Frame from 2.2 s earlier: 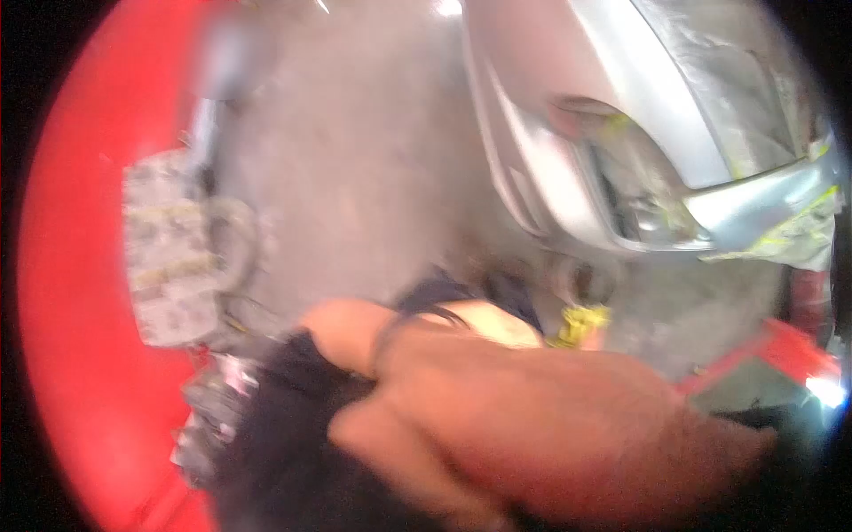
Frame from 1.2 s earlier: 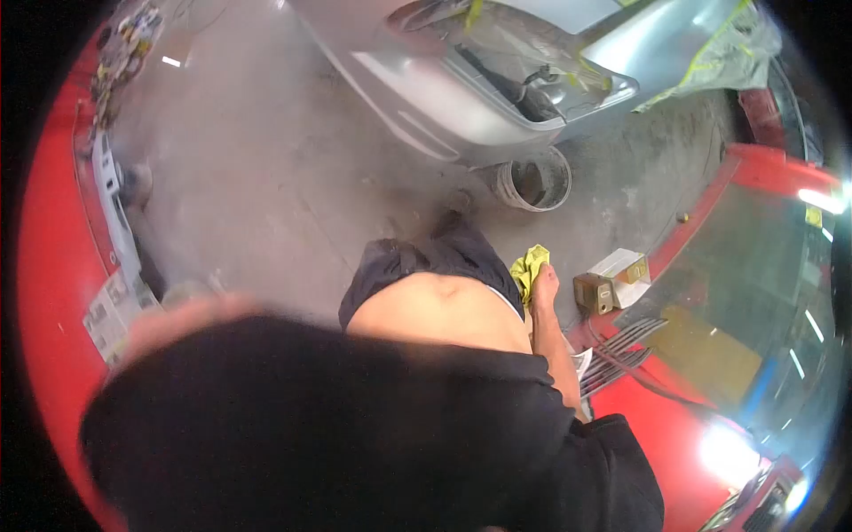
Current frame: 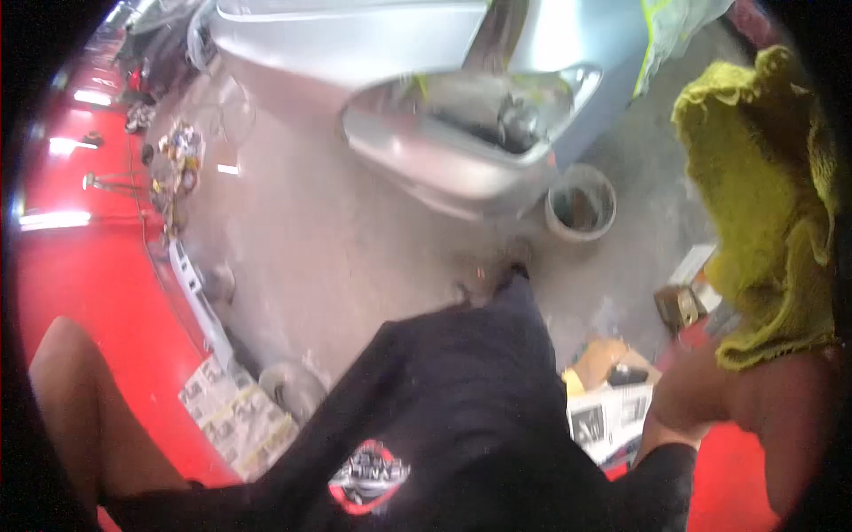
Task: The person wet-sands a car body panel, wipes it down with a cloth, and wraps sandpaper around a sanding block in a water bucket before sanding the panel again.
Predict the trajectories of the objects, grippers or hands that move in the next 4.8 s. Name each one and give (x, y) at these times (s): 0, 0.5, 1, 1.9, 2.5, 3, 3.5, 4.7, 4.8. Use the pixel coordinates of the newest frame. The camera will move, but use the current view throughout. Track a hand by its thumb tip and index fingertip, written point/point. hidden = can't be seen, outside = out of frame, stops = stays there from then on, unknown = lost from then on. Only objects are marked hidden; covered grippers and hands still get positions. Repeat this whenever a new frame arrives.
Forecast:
yellow cloth: (759, 206) (824, 284) (550, 227) (514, 202) (495, 276) hidden hidden (686, 329) (672, 312)
left hand: (367, 418)/(460, 374) (309, 449)/(346, 444) (206, 439)/(135, 245) (539, 200)/(551, 156) (529, 284)/(523, 281) (541, 329)/(534, 330) (599, 313)/(588, 318) (687, 295)/(684, 304) (669, 277)/(665, 289)
right hand: (729, 223)/(766, 135) (784, 269)/(822, 176) (614, 218)/(615, 127) (616, 279)/(622, 258) (594, 313)/(594, 303) (606, 311)/(608, 316) (651, 283)/(653, 297) (684, 265)/(690, 263) (669, 259)/(673, 256)

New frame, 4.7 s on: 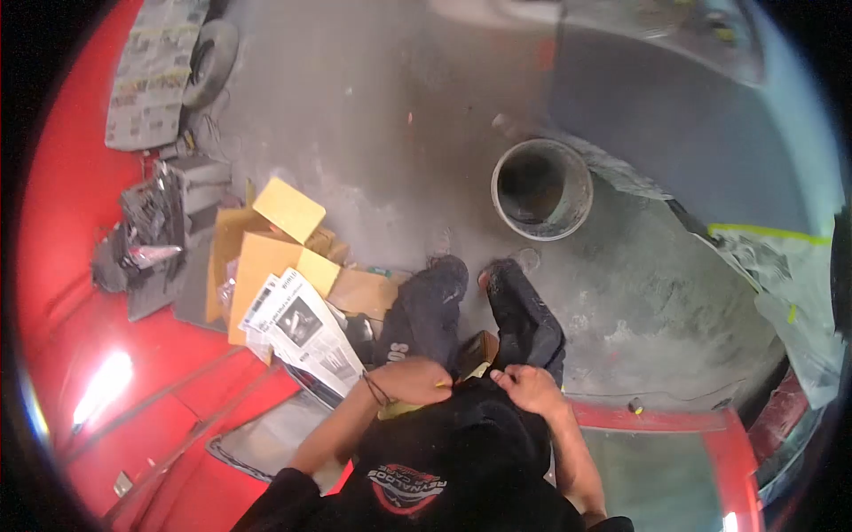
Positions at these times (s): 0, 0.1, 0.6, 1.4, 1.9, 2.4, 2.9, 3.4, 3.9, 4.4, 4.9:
yellow cloth: (401, 407) (422, 377) (464, 241) (450, 187) (459, 173) (467, 160) (417, 204) (349, 272) (429, 238) (497, 233) (646, 191)
white plastic bucket: (542, 190) (542, 190) (549, 193) (539, 192) (527, 194) stops
left hand: (450, 392)/(439, 389) (468, 351)/(453, 351) (484, 205)/(478, 208) (484, 164)/(474, 160) (499, 156)/(493, 152) (499, 151)/(496, 150) (465, 163)/(457, 152) (396, 277)/(401, 263) (439, 234)/(442, 220) (488, 221)/(502, 221) (646, 180)/(649, 170)
right hand: (497, 371)/(508, 378) (504, 341)/(512, 346) (493, 215)/(500, 200) (486, 208)/(493, 208) (492, 189)/(495, 200) (490, 180)/(495, 171) (519, 203)/(524, 195) (525, 202)/(530, 195) (514, 203)/(519, 200) (510, 197)/(513, 191) (510, 183)/(508, 178)

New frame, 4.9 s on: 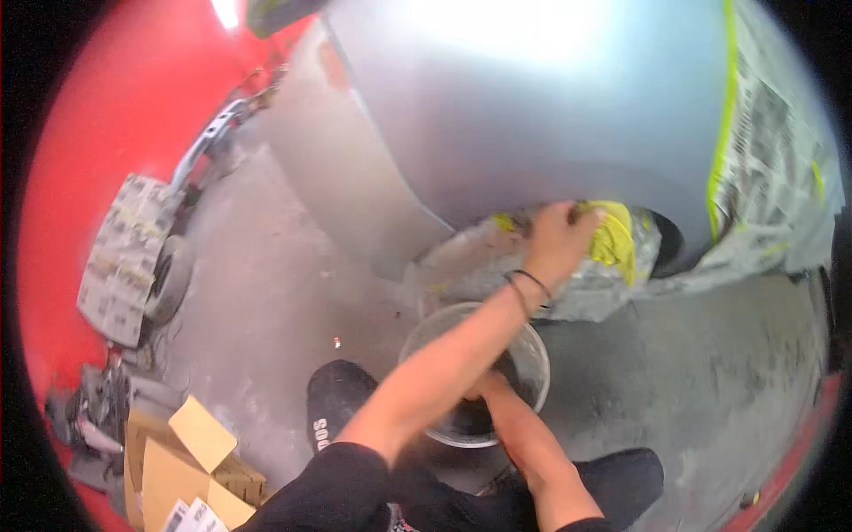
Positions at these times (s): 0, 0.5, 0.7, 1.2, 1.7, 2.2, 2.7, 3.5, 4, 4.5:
yellow cloth: (611, 237) (612, 229) (610, 222) (601, 202) stops
dark yellow-edged sandpaper: hidden hidden hidden hidden hidden hidden hidden hidden (468, 360) (440, 331)
left hand: (597, 215)/(593, 206) (594, 205)/(590, 195) (576, 192)/(573, 188) (507, 322)/(514, 290) (420, 329)/(428, 320) (427, 341)/(435, 334) (428, 340)/(435, 332) (432, 346)/(436, 337) (444, 356)/(457, 346) (434, 338)/(427, 338)
right hand: (462, 379)/(460, 375) (460, 381)/(462, 374) (461, 383)/(464, 375) (471, 397)/(476, 384) (470, 369)/(472, 373) (488, 385)/(493, 368) (423, 385)/(422, 355) (450, 379)/(449, 359) (489, 374)/(497, 357) (490, 388)/(482, 379)

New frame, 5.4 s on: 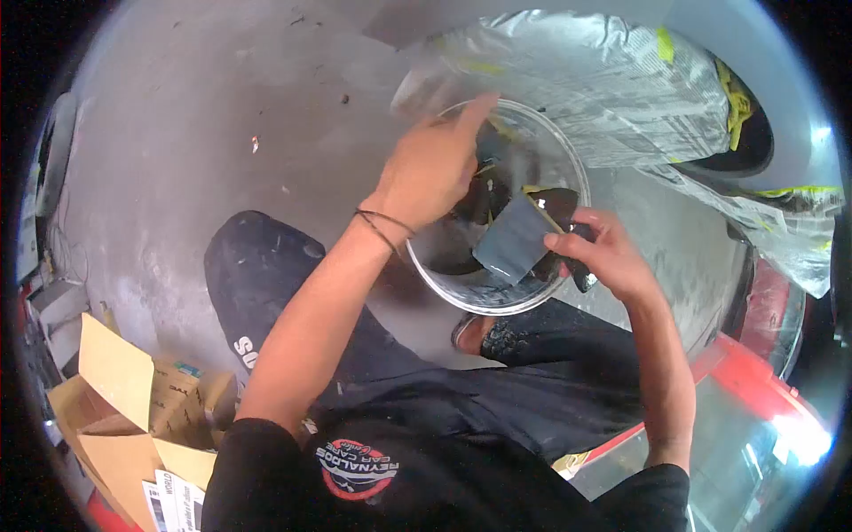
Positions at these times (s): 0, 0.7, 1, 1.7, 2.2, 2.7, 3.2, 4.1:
green and black sanding block: (580, 255) (580, 245) (599, 231) (556, 242) (601, 231) (585, 236) (596, 232) (581, 236)
dark yellow-edged sandpaper: (487, 186) (539, 190) (540, 190) (504, 174) (480, 164) (527, 174) (553, 182) (525, 205)
gray sandpaper sheet: (515, 239) (508, 234) (512, 233) (494, 234) (477, 226) (478, 236) hidden hidden
small black sandpaper scrap: hidden hidden (557, 223) (538, 187) (564, 174) hidden hidden hidden
left hand: (471, 150)/(492, 114) (516, 206)/(499, 191) (496, 204)/(487, 194) (533, 197)/(522, 206) (498, 158)/(495, 147) (508, 160)/(512, 169) (521, 191)/(502, 141) (513, 176)/(510, 172)
right hand: (547, 239)/(546, 236) (552, 233)/(551, 226) (574, 220)/(573, 207) (533, 235)/(532, 222) (584, 192)/(582, 192) (566, 189)/(563, 196) (586, 180)/(576, 183) (561, 194)/(552, 191)

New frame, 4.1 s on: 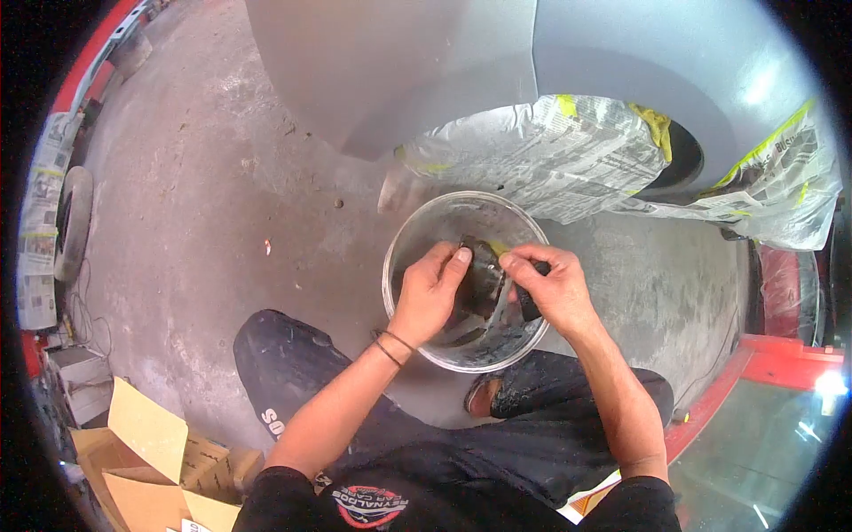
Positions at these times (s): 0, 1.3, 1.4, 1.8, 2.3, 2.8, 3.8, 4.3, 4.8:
green and black sanding block: (531, 291) (502, 269) (514, 256) (478, 268) (490, 248) (480, 254) (466, 258) (468, 268) (480, 306)
dark yellow-edged sandpaper: (481, 277) (470, 262) (473, 252) (496, 226) (463, 248) (462, 255) (463, 256) (468, 268) (480, 306)
left hand: (465, 256)/(467, 252) (457, 245)/(486, 230) (453, 243)/(480, 225) (444, 237)/(484, 217) (441, 240)/(468, 209) (430, 240)/(474, 216) (453, 253)/(451, 226) (442, 250)/(455, 225) (438, 323)/(488, 236)
right hand: (505, 261)/(501, 260) (495, 278)/(520, 233) (498, 270)/(524, 223) (476, 295)/(494, 249) (476, 281)/(499, 236) (474, 283)/(490, 240) (475, 272)/(472, 250) (479, 259)/(472, 249) (523, 264)/(468, 276)

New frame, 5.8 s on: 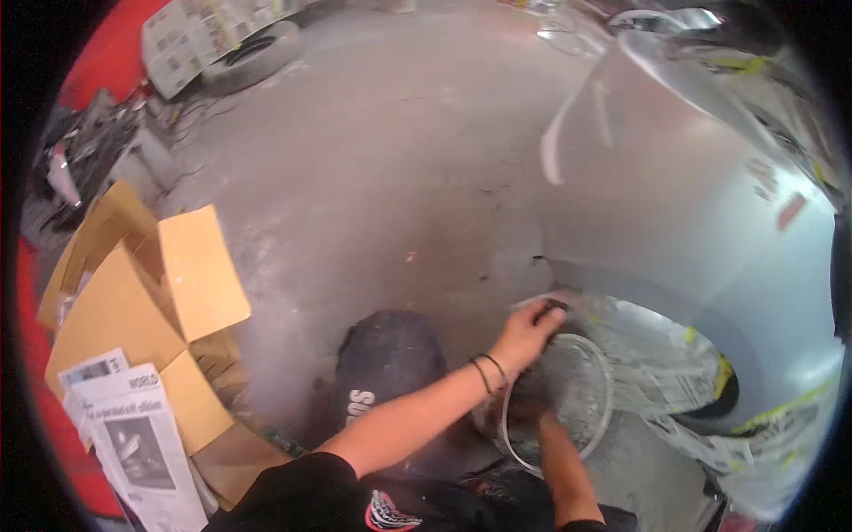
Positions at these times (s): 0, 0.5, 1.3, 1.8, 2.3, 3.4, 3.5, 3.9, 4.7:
white plastic bucket: (552, 404) (552, 404) (574, 412) (560, 407) stops
green and black sanding block: (549, 315) (580, 360) (549, 354) (793, 224) (789, 229) (816, 192) (785, 248) (800, 238) (784, 256)
dark yellow-edged sandpaper: (549, 315) (580, 360) (549, 354) (793, 225) (789, 229) (816, 193) (785, 248) (800, 238) (784, 256)
left hand: (562, 313)/(563, 311) (596, 362)/(585, 348) (567, 350)/(550, 338) (799, 234)/(792, 201) (800, 227)/(795, 200) (815, 207)/(814, 185) (796, 238)/(796, 220) (810, 232)/(809, 213) (794, 249)/(792, 232)
right hand: (513, 404)/(520, 396) (511, 390)/(517, 385) (594, 369)/(604, 354) (601, 368)/(607, 351) (602, 379)/(608, 361) stops

